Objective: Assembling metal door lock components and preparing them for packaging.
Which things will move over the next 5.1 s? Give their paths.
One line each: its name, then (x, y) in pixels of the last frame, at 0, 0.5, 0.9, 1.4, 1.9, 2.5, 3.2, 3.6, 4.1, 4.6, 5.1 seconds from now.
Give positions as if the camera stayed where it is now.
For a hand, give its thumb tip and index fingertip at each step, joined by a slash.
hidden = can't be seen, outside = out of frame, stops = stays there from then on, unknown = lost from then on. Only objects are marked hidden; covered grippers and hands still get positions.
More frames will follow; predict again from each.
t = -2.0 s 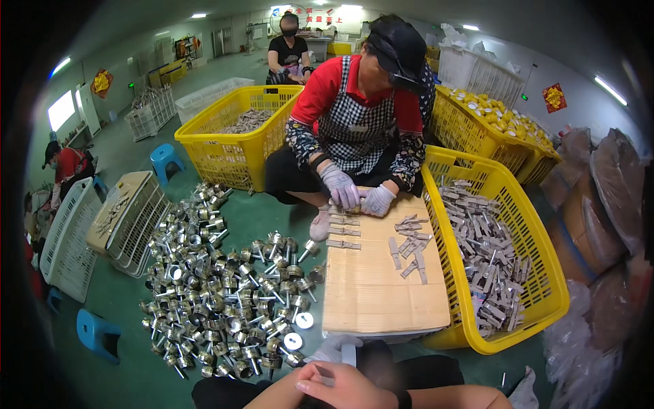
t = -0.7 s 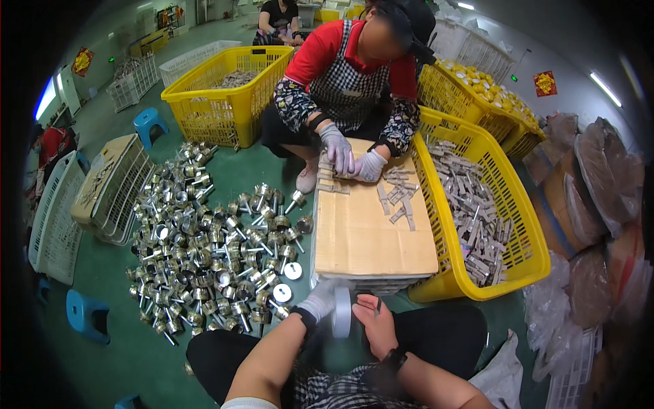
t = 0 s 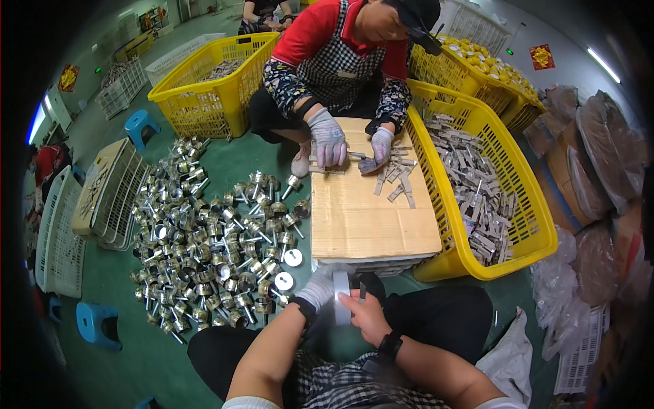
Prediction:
small dark cutting blade: (362, 291) (356, 293) (354, 293) (354, 292) (352, 292) (349, 293) (351, 298) (351, 298) (349, 301) (350, 304) (383, 289)
left hand: (350, 288)/(350, 271) (348, 290)/(348, 273) (348, 289)/(348, 273) (349, 290)/(350, 272) (346, 288)/(349, 276) (343, 273)/(346, 263) (346, 292)/(348, 275) (345, 289)/(347, 273) (346, 294)/(348, 278) (348, 297)/(350, 282) (351, 286)/(354, 271)
right hand: (341, 296)/(340, 297) (341, 293)/(341, 302) (341, 293)/(341, 302) (342, 293)/(341, 302) (343, 294)/(336, 301) (339, 294)/(334, 301) (340, 296)/(333, 309) (339, 295)/(331, 309) (338, 299)/(330, 308) (339, 303)/(332, 313) (384, 266)/(370, 276)

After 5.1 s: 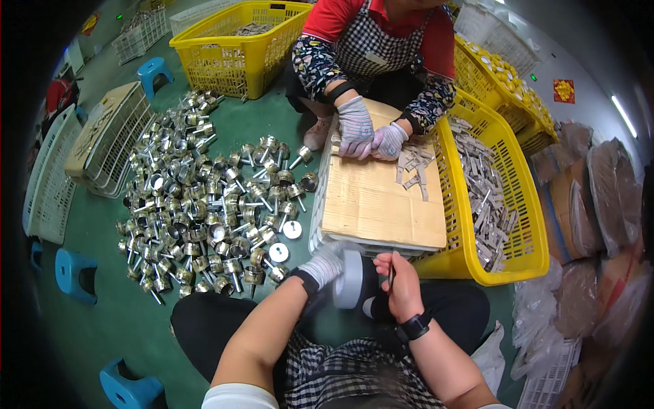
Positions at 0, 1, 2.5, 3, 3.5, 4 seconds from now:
grey tape roll: (348, 279) (347, 292) (334, 172) (328, 169) (331, 173) (329, 175)
left hand: (354, 267)/(360, 253) (349, 285)/(358, 274) (328, 137)/(342, 139) (325, 138)/(340, 141) (328, 142)/(341, 142) (325, 148)/(338, 151)
right hand: (396, 252)/(379, 259) (361, 253)/(362, 252) (375, 145)/(366, 158) (345, 151)/(340, 168) (341, 153)/(342, 173) (341, 154)/(345, 175)

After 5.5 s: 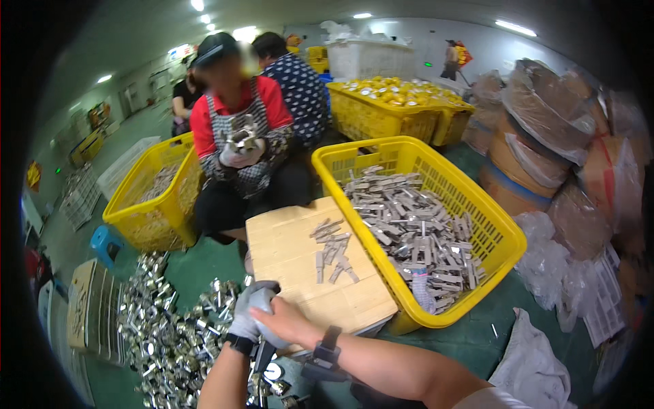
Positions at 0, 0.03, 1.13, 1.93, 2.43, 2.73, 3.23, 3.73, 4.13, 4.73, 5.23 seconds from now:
grey tape roll: (266, 316) (266, 318) (281, 315) (285, 313) (293, 309) (295, 308) (295, 307) (297, 308) (283, 313) (320, 373) (321, 370)
left hand: (264, 293)/(273, 286) (266, 291)/(277, 285) (277, 290)/(285, 281) (283, 290)/(289, 279) (292, 288)/(298, 277) (292, 286)/(300, 275) (292, 285)/(300, 276) (292, 279)/(300, 272) (285, 289)/(290, 282) (317, 362)/(314, 346) (321, 363)/(318, 345)
right hand: (251, 308)/(270, 311) (255, 307)/(273, 310) (266, 308)/(282, 307) (272, 301)/(275, 310) (279, 294)/(281, 305) (281, 293)/(283, 303) (280, 293)/(282, 304) (282, 295)/(285, 305) (279, 320)/(278, 321) (315, 378)/(314, 382) (321, 372)/(317, 379)

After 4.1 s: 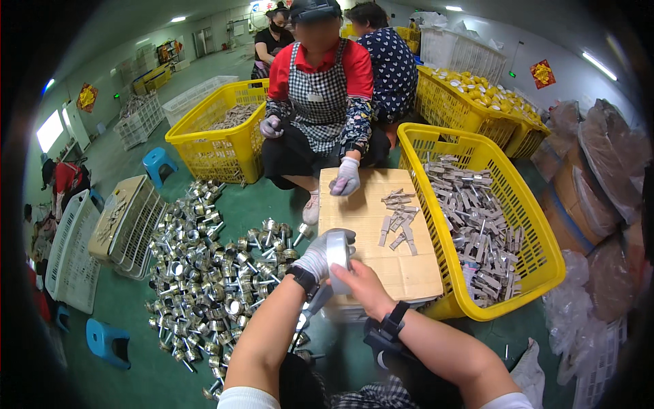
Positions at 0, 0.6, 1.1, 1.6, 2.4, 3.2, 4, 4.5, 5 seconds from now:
grey tape roll: (338, 262) (349, 333) (352, 329) (348, 334) stops
left hand: (345, 240)/(351, 235) (348, 321)/(350, 306) (353, 324)/(355, 305) (351, 327)/(356, 310) (353, 320)/(356, 314) stops
right hand: (337, 266)/(333, 269) (346, 335)/(342, 340) (354, 331)/(346, 337) (344, 332)/(339, 340) (385, 317)/(399, 313) (380, 330)/(395, 322) stops

